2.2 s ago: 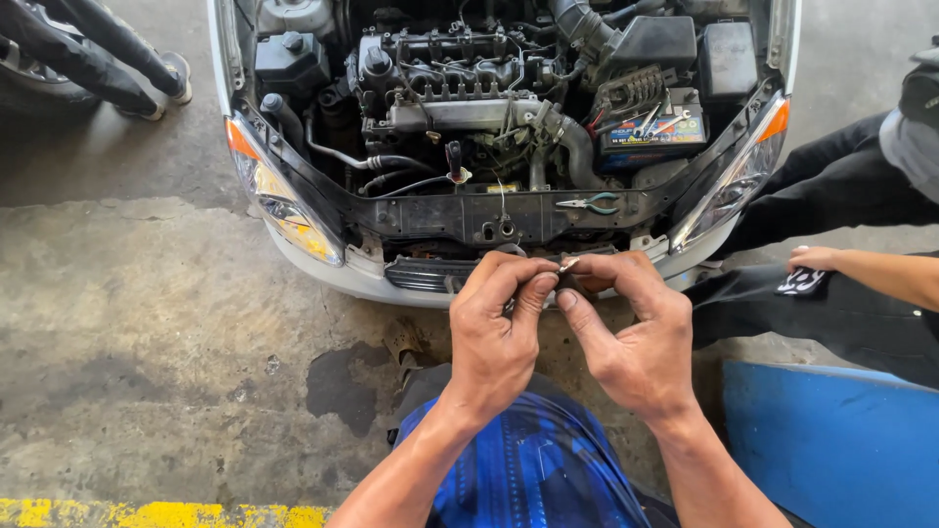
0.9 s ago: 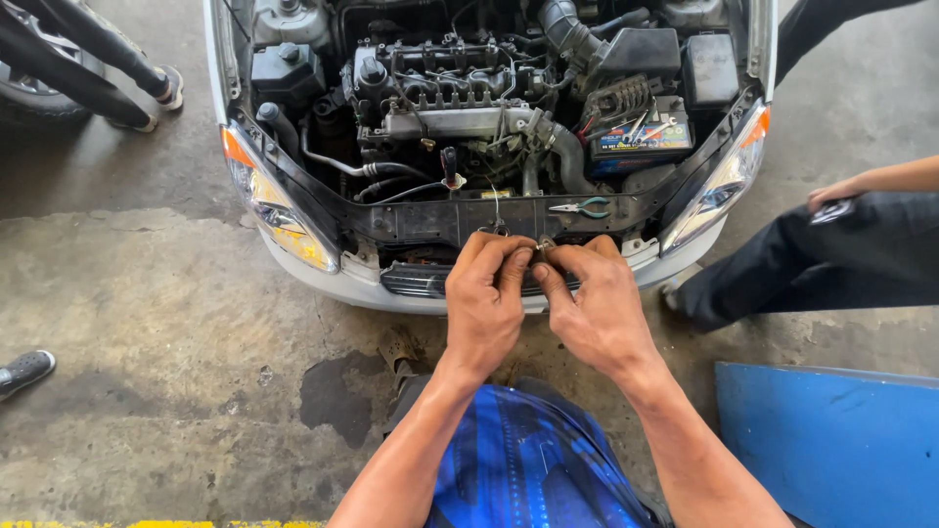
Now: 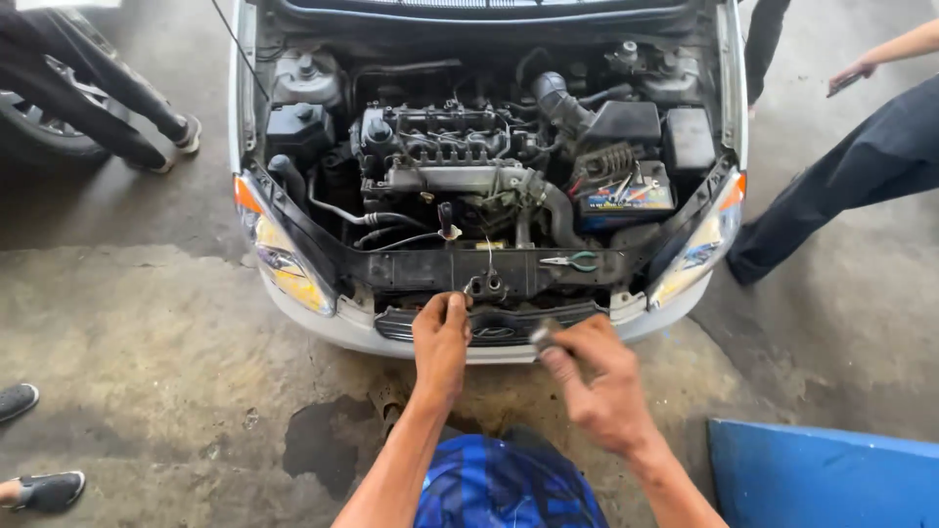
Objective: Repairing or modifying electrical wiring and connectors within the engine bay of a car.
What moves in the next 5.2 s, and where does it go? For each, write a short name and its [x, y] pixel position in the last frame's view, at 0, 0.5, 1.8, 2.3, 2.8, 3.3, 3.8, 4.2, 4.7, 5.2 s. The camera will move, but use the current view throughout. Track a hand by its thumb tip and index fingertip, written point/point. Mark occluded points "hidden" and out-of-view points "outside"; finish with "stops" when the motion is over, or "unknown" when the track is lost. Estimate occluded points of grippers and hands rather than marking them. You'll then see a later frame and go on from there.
black electrical tape roll: [543, 339] [550, 299] [628, 212] [612, 258] [621, 206] [614, 196] stops
white wire with taped terminal: [472, 311] [518, 344] [550, 297] [513, 362] [509, 324] [505, 294] [531, 268] [529, 259] [543, 266] [569, 300]
left hand: [456, 297]/[472, 306] [507, 327]/[526, 342] [490, 363]/[502, 360] [509, 363]/[510, 372] unknown
right hand: [545, 352]/[545, 338] [536, 340]/[539, 305] [618, 227]/[619, 212] [607, 261]/[607, 259] [617, 216]/[618, 208] [576, 250]/[571, 251] [521, 270]/[517, 274] [525, 248]/[524, 248] [534, 249]/[532, 247] [568, 287]/[564, 290]

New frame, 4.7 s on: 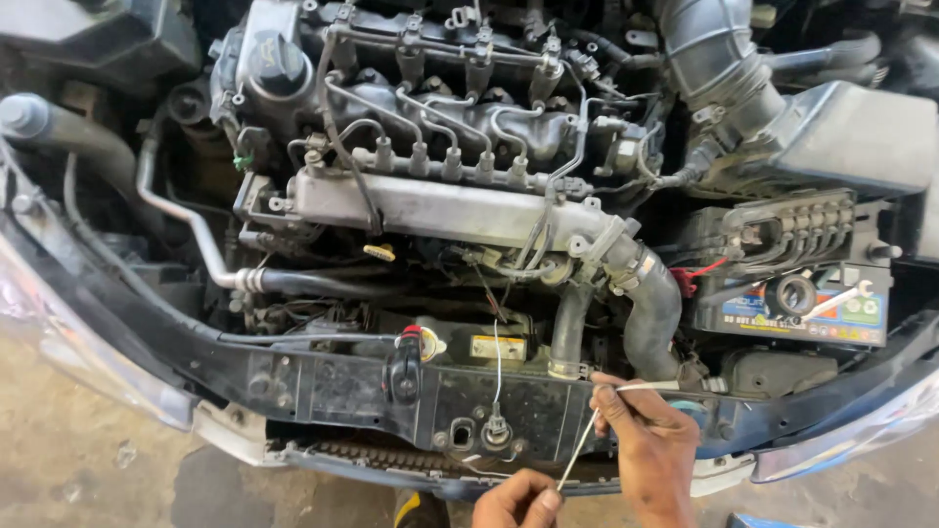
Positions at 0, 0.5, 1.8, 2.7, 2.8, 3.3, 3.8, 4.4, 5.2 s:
teal-handled needle-nose pliers: [657, 421] [657, 421] [570, 502] [630, 517] [652, 467] [667, 422] stops
white wire with taped terminal: [600, 403] [639, 488] [567, 430] [559, 401] [565, 415] [598, 507] [577, 517] [568, 494] [577, 461]
looped white wire length: hidden hidden hidden [542, 491] [529, 493] [462, 505] [394, 518] [516, 454] [438, 496]
black connector with white lead: [496, 430] [496, 430] [496, 430] [496, 430] [496, 430] [496, 430] [496, 430] [532, 416] [509, 414]
left hand: [549, 487]/[552, 493] [554, 515]/[550, 509] [552, 502]/[542, 456] [558, 489]/[562, 475] [569, 490]/[576, 474] outside [498, 444]/[456, 416] [513, 404]/[523, 418] [534, 424]/[541, 425]
right hand: [596, 391]/[591, 375] [647, 474]/[631, 463] outside/[546, 496] outside/[649, 509] [669, 490]/[674, 466] outside/[596, 499] outside outside [605, 496]/[605, 487]

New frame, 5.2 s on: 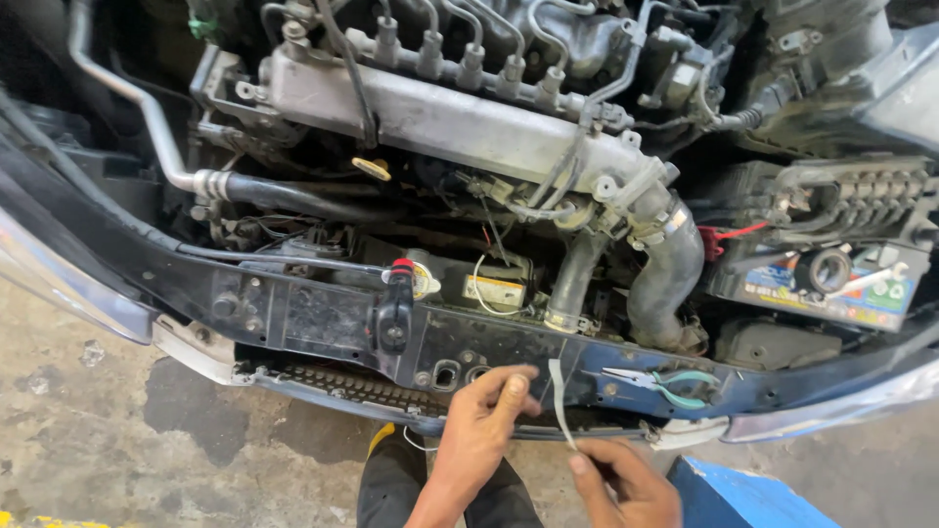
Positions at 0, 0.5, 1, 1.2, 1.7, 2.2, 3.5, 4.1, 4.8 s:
white wire with taped terminal: [562, 418] [649, 413] [614, 397] [760, 383] [744, 274] [749, 422] [683, 356] [699, 411] [598, 422]
looped white wire length: [415, 443] [476, 316] [483, 450] [483, 448] [508, 444] [412, 451] stops
black connector with white lead: [499, 367] [499, 274] [534, 339] [508, 358] [517, 363] [518, 359] [519, 364] [516, 356] [523, 351]
thin dark-handled screwdriver: [763, 252] [763, 252] [763, 252] [763, 252] [779, 275] [673, 399] [615, 367] [618, 402] [578, 432]
left hand: [525, 381]/[531, 381] [543, 302]/[540, 294] [522, 357]/[526, 322] [492, 350]/[502, 342] [496, 342]/[516, 347] [495, 334]/[518, 349] [501, 341]/[526, 349] [498, 333]/[524, 341] [502, 328]/[527, 334]
right hand: [586, 455]/[587, 445] [669, 436]/[659, 420] [626, 418]/[626, 408] [732, 398]/[725, 387] [747, 288]/[756, 262] [675, 404]/[720, 382] [619, 375]/[654, 356] [620, 407]/[675, 393] [582, 442]/[589, 410]

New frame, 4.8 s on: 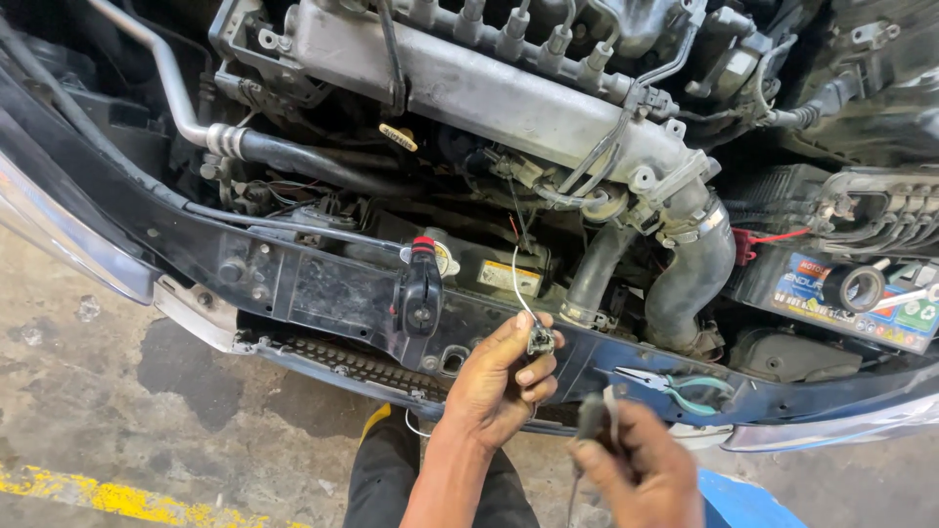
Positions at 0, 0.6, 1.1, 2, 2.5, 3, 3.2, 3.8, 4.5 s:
white wire with taped terminal: [609, 418] [560, 355] [621, 354] [641, 365] [637, 365] [717, 432] [697, 457] [715, 441] [619, 315]
black connector with white lead: [540, 340] [486, 345] [496, 342] [510, 340] [516, 335] [519, 344] [523, 346] [530, 343] [539, 360]
thin dark-handled screwdriver: [593, 428] [571, 359] [602, 355] [632, 373] stops
left hand: [520, 315]/[544, 323] [473, 316]/[496, 326] [481, 315]/[505, 324] [495, 312]/[518, 320] [502, 310]/[525, 318] [503, 316]/[527, 321] [508, 318]/[533, 325] [513, 316]/[539, 324] [529, 330]/[551, 335]
right hand: [591, 438]/[600, 405] [549, 358]/[549, 332] [602, 364]/[615, 338] [629, 370]/[637, 351] [625, 381]/[642, 353] [843, 382]/[825, 372] [875, 394]/[866, 381] outside [723, 244]/[712, 235]

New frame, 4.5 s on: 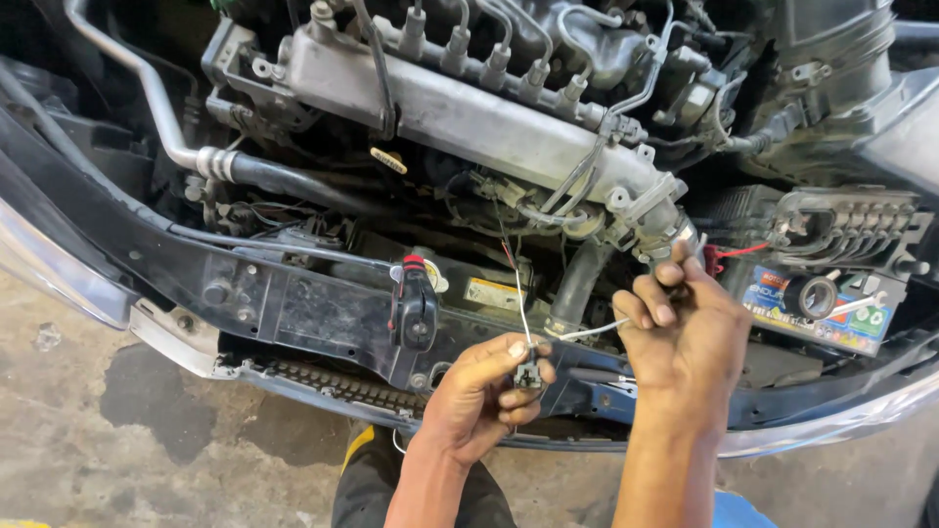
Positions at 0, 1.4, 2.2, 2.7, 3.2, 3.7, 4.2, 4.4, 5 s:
white wire with taped terminal: [602, 329] [546, 364] [536, 371] [530, 364] [524, 357] [526, 361] [527, 371] [530, 368] [516, 340]
looped white wire length: [399, 444] [393, 454] [388, 460] [387, 466] [386, 472] [471, 446] [466, 454] [467, 455] [454, 455]
black connector with white lead: [528, 374] [525, 342] [525, 349] [520, 346] [514, 340] [517, 341] [521, 349] [524, 354] [515, 359]
left hand: [518, 344]/[538, 349] [509, 319]/[528, 322] [516, 333]/[528, 327] [520, 343]/[520, 321] [511, 330]/[518, 333] [506, 334]/[510, 341] [508, 341]/[514, 345] [517, 355]/[524, 352] [505, 351]/[520, 356]
right hand: [695, 259]/[685, 251] [557, 381]/[560, 368] [538, 379]/[543, 367] [529, 372]/[534, 373] [527, 365]/[534, 363] [526, 373]/[554, 338] [532, 382]/[554, 346] [536, 376]/[553, 345] [517, 297]/[519, 292]

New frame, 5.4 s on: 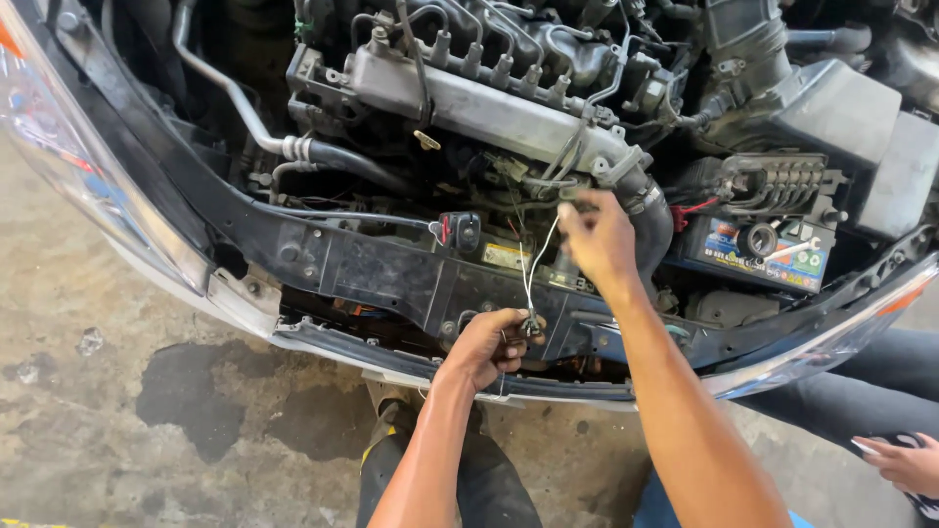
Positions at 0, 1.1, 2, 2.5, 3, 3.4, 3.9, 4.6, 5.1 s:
white wire with taped terminal: [544, 249] [544, 236] [550, 232] [562, 234] [556, 233] [549, 231] stops
looped white wire length: [425, 392] [433, 398] [432, 394] [434, 394] [438, 391] [437, 391] [485, 389] [434, 391] [431, 389]
black connector with white lead: [533, 326] [534, 313] [529, 302] [514, 293] [512, 293] [513, 293] [525, 295] stops
left hand: [523, 312]/[538, 324] [525, 297]/[533, 312] [512, 291]/[524, 296] [504, 301]/[498, 293] [504, 299]/[501, 294] [508, 302]/[507, 300] [509, 290]/[514, 298] [511, 289]/[520, 286] [512, 293]/[522, 287]
right hand: [555, 217]/[565, 214] [543, 258]/[536, 265] [535, 270]/[535, 261] [528, 277]/[534, 267] [523, 278]/[533, 266] [523, 281]/[529, 265] [527, 276]/[528, 271] [524, 268]/[525, 263] [528, 270]/[531, 270]

